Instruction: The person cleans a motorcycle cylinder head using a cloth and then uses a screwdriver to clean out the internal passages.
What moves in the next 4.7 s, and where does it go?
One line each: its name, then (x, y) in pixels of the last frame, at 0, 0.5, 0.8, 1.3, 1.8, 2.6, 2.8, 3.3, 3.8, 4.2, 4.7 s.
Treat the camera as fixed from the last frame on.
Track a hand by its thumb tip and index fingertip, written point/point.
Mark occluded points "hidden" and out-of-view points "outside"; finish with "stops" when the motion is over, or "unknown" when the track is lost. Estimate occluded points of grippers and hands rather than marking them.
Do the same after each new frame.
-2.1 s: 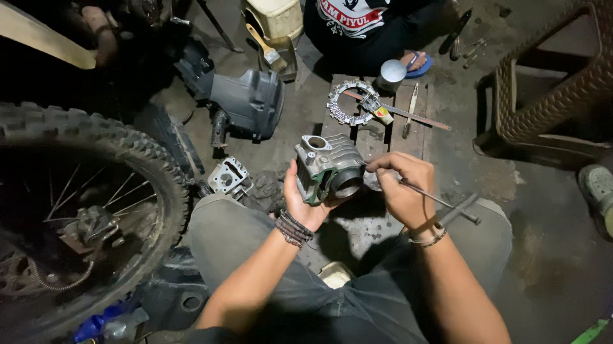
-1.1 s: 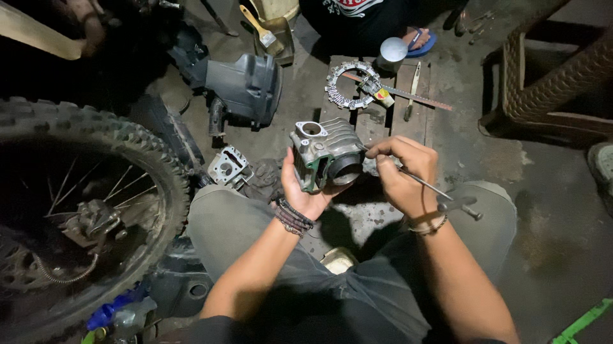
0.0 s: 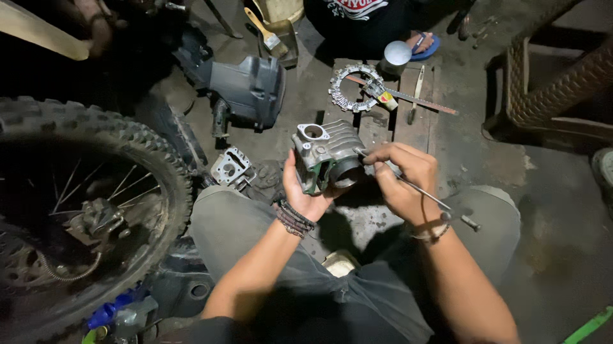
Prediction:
finned metal engine cylinder with green gasket: (329, 157) (331, 160) (331, 159) (332, 162) (334, 158) (335, 161) (336, 161) (334, 159) (331, 156) (297, 143) (292, 145)
T-handle metal screwdriver: (422, 191) (411, 206) (412, 205) (409, 209) (409, 211) (411, 209) (414, 209) (425, 188) (451, 171) (453, 174) (423, 146)
left hand: (292, 147)/(328, 148) (297, 154)/(328, 149) (297, 155)/(327, 151) (301, 153)/(330, 152) (302, 155)/(331, 155) (304, 152)/(332, 147) (303, 152)/(332, 148) (296, 149)/(329, 148) (290, 147)/(333, 147) (257, 147)/(308, 133) (253, 149)/(301, 127)
right hand: (379, 160)/(370, 166) (365, 170)/(357, 174) (364, 170)/(355, 174) (361, 175)/(353, 179) (360, 175)/(351, 179) (363, 175)/(352, 179) (363, 175)/(355, 179) (374, 162)/(365, 168) (406, 148)/(392, 147) (413, 145)/(397, 131) (414, 143)/(424, 153)

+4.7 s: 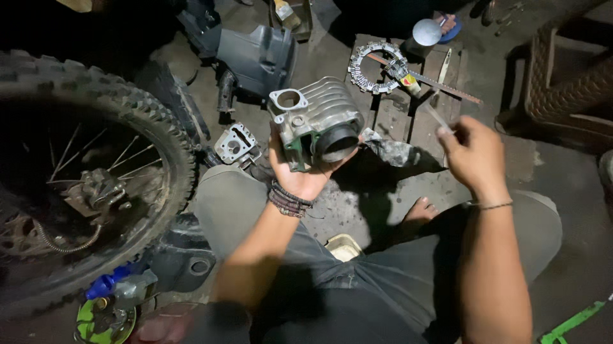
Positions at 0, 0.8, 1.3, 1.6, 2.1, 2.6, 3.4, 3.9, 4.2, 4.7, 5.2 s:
finned metal engine cylinder with green gasket: (315, 123) (311, 119) (314, 117) (309, 114) (327, 118) (318, 119) (323, 117) (321, 124) (325, 127) (300, 113) (312, 117)
T-handle metal screwdriver: (450, 134) (420, 144) stops
dirty grey-white cloth: (393, 150) (393, 150) (397, 146) (399, 133) (386, 157) (338, 162) (385, 158) (359, 177) (373, 179) (390, 164) (355, 154)
left hand: (274, 124)/(326, 104) (267, 118)/(316, 106) (272, 118)/(324, 106) (267, 115)/(319, 103) (285, 120)/(313, 107) (282, 123)/(306, 105) (288, 116)/(324, 102) (278, 124)/(302, 103) (282, 127)/(308, 106) (270, 124)/(318, 108) (275, 120)/(307, 98)
right hand: (439, 131)/(447, 141) (427, 153)/(433, 138) (417, 159)/(422, 154) (418, 165)/(421, 151) (371, 151)/(385, 147) (347, 165)/(345, 152) (368, 173)/(353, 135) (357, 192)/(336, 156) (363, 192)/(343, 160) (376, 182)/(357, 148) (353, 161)/(354, 142)

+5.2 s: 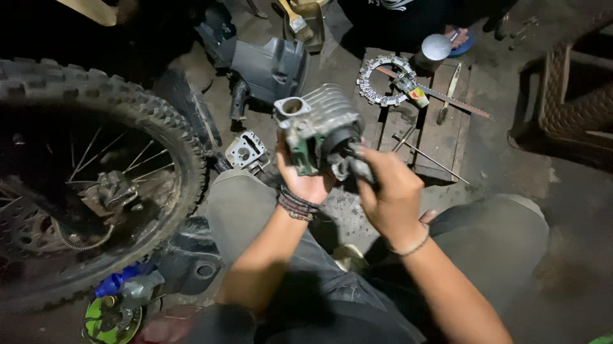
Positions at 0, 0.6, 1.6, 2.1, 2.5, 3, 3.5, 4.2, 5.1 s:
finned metal engine cylinder with green gasket: (318, 128) (316, 127) (319, 127) (324, 131) (335, 140) (320, 129) (334, 142) (341, 144) (330, 138)
dirty grey-white cloth: (351, 168) (365, 195) (365, 151) (363, 169) (339, 194) (380, 175) (364, 187) (448, 143) (438, 140)
left hand: (282, 130)/(314, 110) (278, 126)/(322, 115) (277, 124)/(316, 121) (285, 129)/(323, 125) (293, 132)/(315, 121) (279, 130)/(318, 122) (293, 138)/(312, 123) (304, 140)/(316, 118) (288, 135)/(333, 131)
right hand: (357, 173)/(358, 154) (375, 200)/(352, 179) (382, 168)/(357, 139) (378, 173)/(368, 139) (356, 192)/(343, 169) (392, 172)/(367, 144) (374, 205)/(358, 173) (436, 161)/(441, 133) (396, 171)/(401, 161)

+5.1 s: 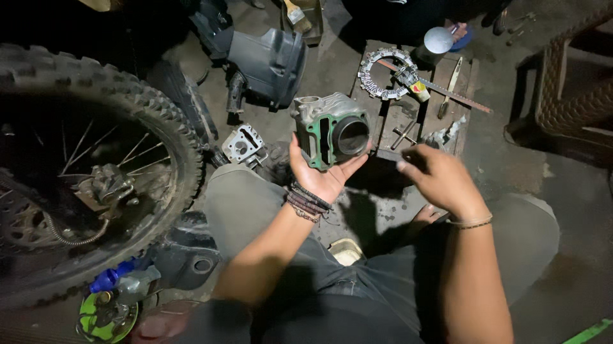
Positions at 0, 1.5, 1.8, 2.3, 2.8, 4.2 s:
finned metal engine cylinder with green gasket: (332, 131) (345, 135) (346, 135) (349, 126) (356, 125) (346, 125)
T-handle metal screwdriver: (420, 146) (420, 146) (423, 154) (446, 245) (395, 211) (368, 215)
left hand: (290, 128)/(335, 125) (314, 131)/(357, 129) (307, 131)/(359, 130) (310, 123)/(360, 114) (314, 118)/(363, 116) (306, 127)/(355, 115)
right hand: (400, 165)/(404, 155) (415, 154)/(423, 135) (417, 149)/(424, 144) (452, 191)/(468, 197) (370, 227)/(361, 213) (367, 228)/(350, 209)

